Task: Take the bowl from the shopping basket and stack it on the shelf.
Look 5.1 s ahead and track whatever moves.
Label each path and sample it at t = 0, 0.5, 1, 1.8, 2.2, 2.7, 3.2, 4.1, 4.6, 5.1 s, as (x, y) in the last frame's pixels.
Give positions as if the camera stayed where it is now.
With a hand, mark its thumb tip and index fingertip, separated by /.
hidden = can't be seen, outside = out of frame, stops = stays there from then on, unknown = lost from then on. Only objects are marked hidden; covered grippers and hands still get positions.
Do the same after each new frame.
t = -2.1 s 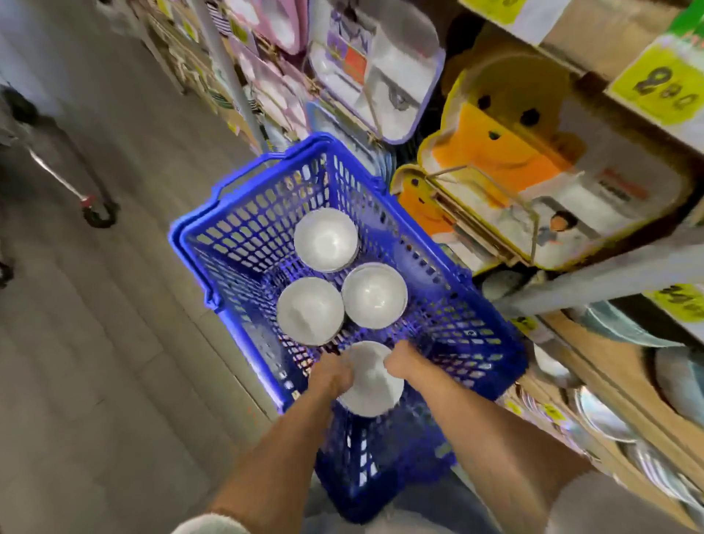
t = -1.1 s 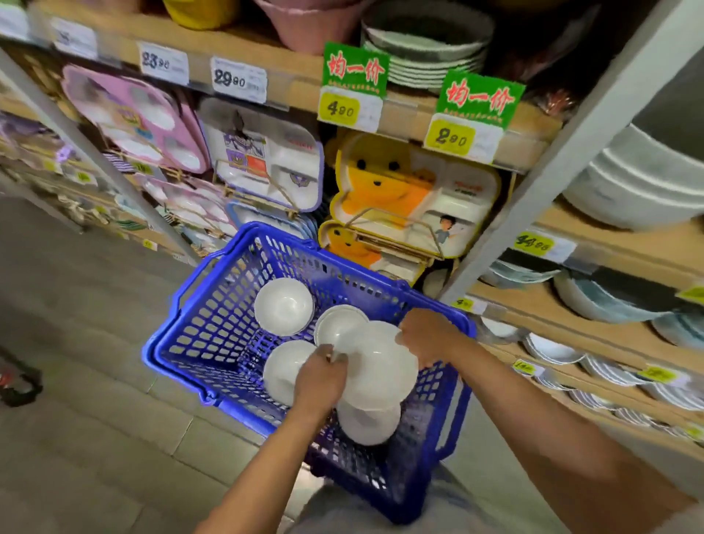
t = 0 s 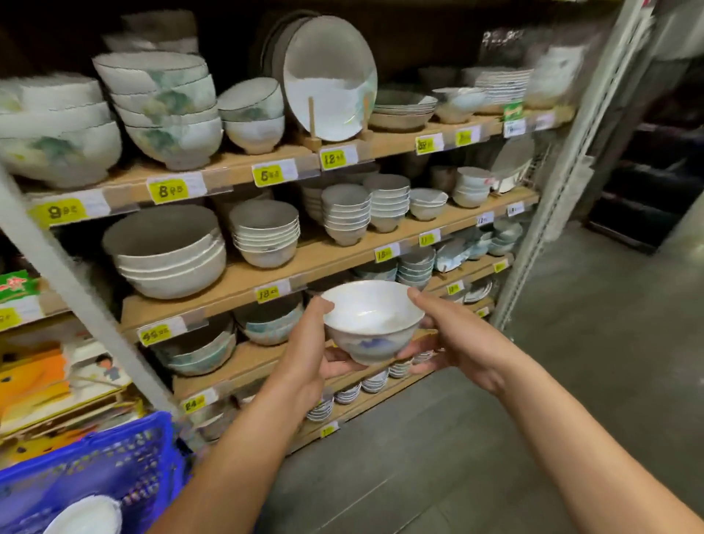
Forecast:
white bowl with blue pattern: (372, 319) (449, 270) (430, 229) (420, 225) (415, 226) (406, 220) (394, 216) stops
stack of white patterned bowls: (386, 201) (386, 201) (386, 201) (386, 201) (386, 201) (387, 191) (376, 187) (371, 184) stops
left hand: (333, 305)/(345, 303) (424, 262)/(425, 259) (417, 214)/(409, 221) (408, 214)/(399, 213) (397, 216)/(396, 217) (388, 210)/(388, 213) (373, 211)/(376, 210) (367, 210)/(369, 209) (374, 214)/(376, 213) (399, 227)/(401, 228)
right hand: (405, 290)/(391, 301) (474, 246)/(463, 244) (444, 210)/(433, 218) (424, 209)/(407, 212) (419, 208)/(404, 210) (408, 204)/(404, 205) (398, 202)/(392, 200) (396, 201)/(390, 200) (404, 194)/(395, 197) (435, 200)/(423, 210)

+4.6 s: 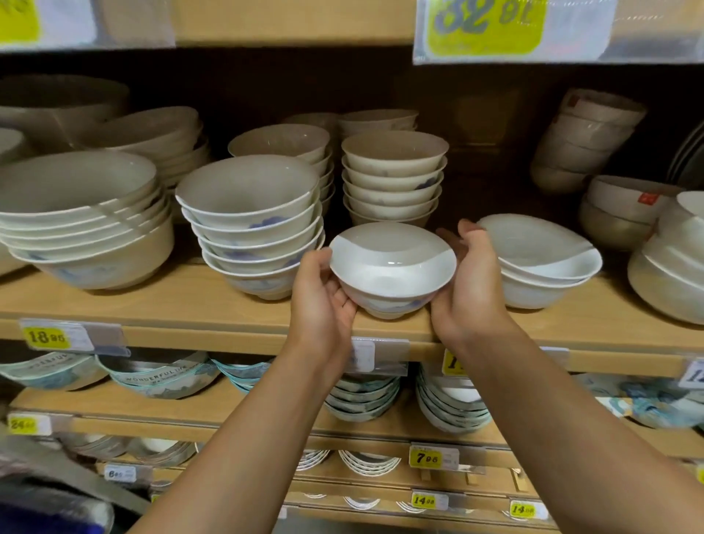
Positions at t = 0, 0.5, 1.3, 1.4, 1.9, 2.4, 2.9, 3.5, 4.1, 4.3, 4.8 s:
left hand: (335, 253)/(354, 249) (229, 352)/(278, 347) unknown
right hand: (453, 225)/(435, 226) (497, 285)/(459, 293) unknown

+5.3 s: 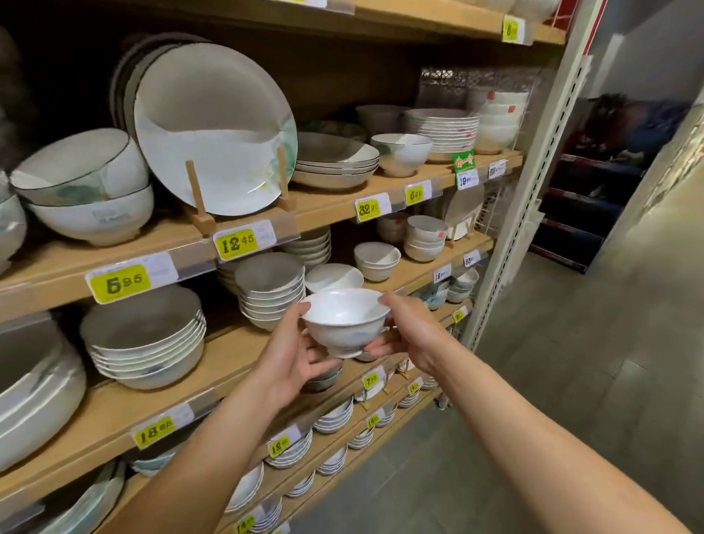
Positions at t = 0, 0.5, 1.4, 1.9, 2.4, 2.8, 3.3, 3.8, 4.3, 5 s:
white bowl with blue pattern: (344, 320) (346, 263) (335, 277) (340, 281) stops
left hand: (311, 307)/(327, 310) (326, 263)/(326, 261) (320, 292)/(304, 278) (338, 286)/(324, 278) (271, 473)/(262, 453) unknown
right hand: (379, 301)/(370, 310) (371, 246)/(364, 255) (357, 264)/(350, 256) (370, 262)/(364, 261) (335, 351)/(324, 350) outside outside outside outside outside

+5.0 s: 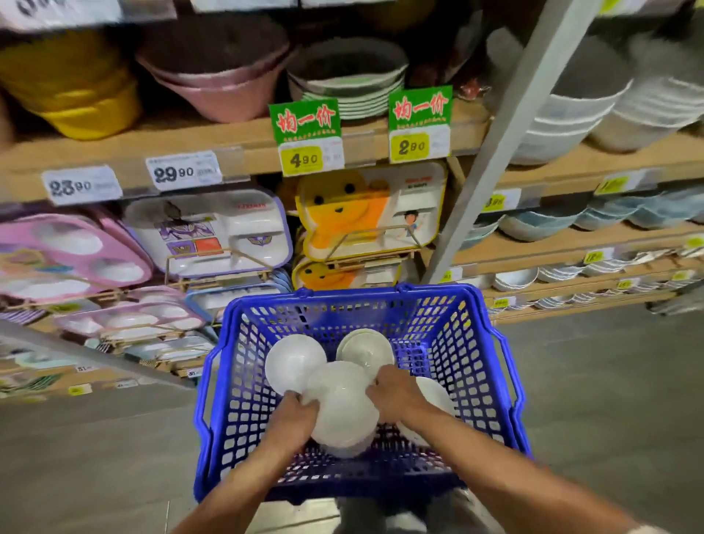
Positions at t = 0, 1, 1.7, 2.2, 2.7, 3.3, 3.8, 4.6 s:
white bowl with blue pattern: (340, 403) outside outside outside outside outside outside hidden
left hand: (314, 402)/(311, 401) outside outside outside outside outside outside outside
right hand: (370, 386)/(380, 387) outside outside outside outside outside outside outside

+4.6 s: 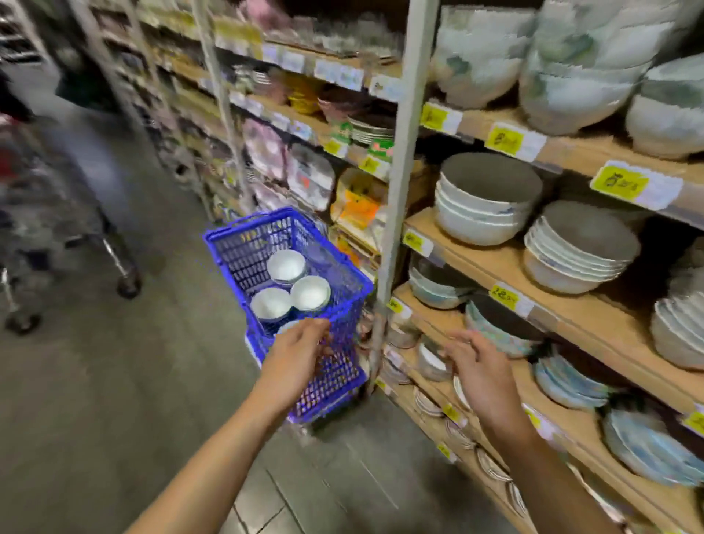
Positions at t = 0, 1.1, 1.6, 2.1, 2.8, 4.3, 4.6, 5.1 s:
white bowl with blue pattern: (310, 294) (310, 294) (309, 290) (310, 289) (303, 248) (646, 407) outside outside
left hand: (320, 325)/(337, 333) (268, 243)/(272, 251) (300, 281)/(299, 285) (303, 282)/(308, 283) (299, 239)/(307, 235) (643, 328)/(676, 379) outside outside
right hand: (447, 340)/(441, 334) (320, 276)/(316, 274) (319, 293)/(326, 303) (310, 291)/(324, 298) (321, 257)/(319, 251) outside outside outside

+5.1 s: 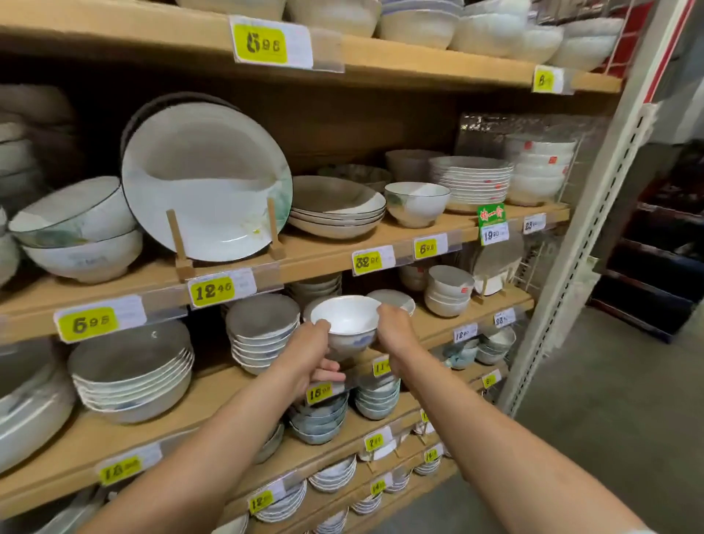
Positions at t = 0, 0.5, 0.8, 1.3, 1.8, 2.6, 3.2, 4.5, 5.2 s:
white bowl with blue pattern: (347, 325) (338, 308) (332, 308) (334, 313) (344, 309) hidden hidden hidden hidden
left hand: (327, 323)/(328, 330) (319, 319)/(326, 333) (314, 319)/(309, 326) (313, 323)/(306, 327) (322, 319)/(327, 329) outside unknown
right hand: (381, 309)/(366, 315) (363, 294)/(359, 303) (359, 296)/(354, 307) (359, 304)/(353, 315) (364, 294)/(360, 305) (76, 482)/(39, 497) outside outside outside

